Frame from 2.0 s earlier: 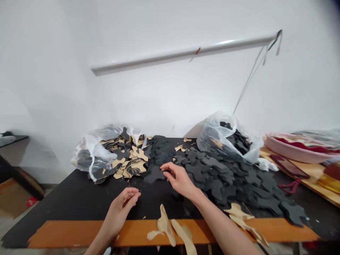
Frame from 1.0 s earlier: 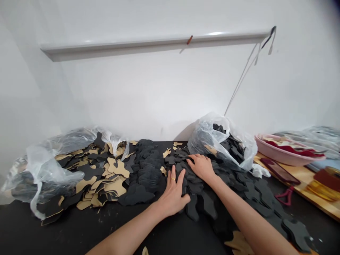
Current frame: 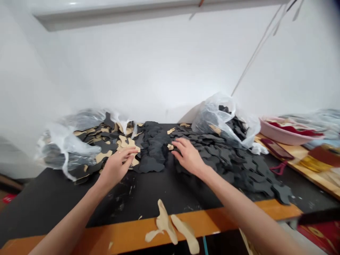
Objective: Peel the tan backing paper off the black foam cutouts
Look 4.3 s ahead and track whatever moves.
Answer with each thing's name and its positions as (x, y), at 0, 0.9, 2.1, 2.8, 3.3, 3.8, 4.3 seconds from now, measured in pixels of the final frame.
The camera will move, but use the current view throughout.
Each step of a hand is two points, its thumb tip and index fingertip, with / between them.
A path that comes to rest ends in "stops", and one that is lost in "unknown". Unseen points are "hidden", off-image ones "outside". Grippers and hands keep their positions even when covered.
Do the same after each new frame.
thin dark cutout: (149, 166) (146, 166) (149, 193) stops
black foam cutout: hidden hidden (150, 173) (150, 178) (148, 178) (148, 177) (151, 180)
left hand: (134, 156)/(139, 153) (132, 153)/(134, 148) (147, 170)/(147, 173) (147, 174)/(147, 177) (146, 175)/(145, 177) (147, 172)/(144, 175) (148, 176)/(147, 178)
right hand: (174, 151)/(172, 143) (158, 168)/(159, 169) (154, 166)/(158, 169) (153, 170)/(157, 171) (152, 174)/(156, 172) (155, 170)/(155, 169) (152, 174)/(150, 175)

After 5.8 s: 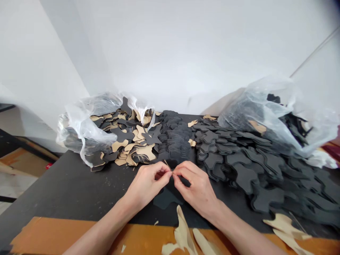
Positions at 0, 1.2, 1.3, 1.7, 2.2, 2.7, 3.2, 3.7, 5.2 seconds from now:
black foam cutout: (171, 174) (171, 176) (172, 176) (175, 170) (173, 170) (167, 178) (170, 175) (172, 176) (170, 191)
tan backing paper: hidden hidden hidden (171, 171) (167, 171) (171, 172) (166, 173) (173, 185) (173, 198)
left hand: (170, 174)/(171, 178) (167, 177)/(168, 181) (167, 177)/(169, 182) (167, 173)/(165, 176) (164, 169)/(160, 172) (167, 169)/(160, 173) (165, 174)/(167, 171) (169, 176)/(163, 173) (164, 198)/(169, 194)
right hand: (177, 174)/(174, 180) (175, 177)/(174, 181) (176, 177)/(175, 181) (179, 167)/(182, 172) (178, 167)/(180, 173) (178, 180)/(181, 170) (177, 177)/(176, 174) (173, 183)/(178, 179) (185, 192)/(176, 191)

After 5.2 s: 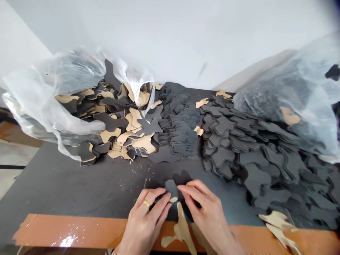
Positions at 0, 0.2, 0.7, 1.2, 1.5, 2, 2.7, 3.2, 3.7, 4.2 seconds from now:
left hand: (165, 202)/(170, 196) (164, 200)/(171, 195) (167, 201)/(173, 195) (167, 201)/(173, 194) (163, 203)/(171, 194) (159, 201)/(171, 194) (163, 195)/(171, 190) (160, 202)/(170, 188) (164, 204)/(173, 197) (161, 202)/(166, 203)
right hand: (187, 193)/(177, 191) (187, 192)/(176, 189) (188, 192)/(177, 188) (187, 193)/(177, 188) (187, 191)/(177, 188) (186, 191)/(177, 189) (185, 201)/(176, 197) (186, 210)/(179, 218) (211, 236)/(206, 228) (185, 205)/(183, 201)

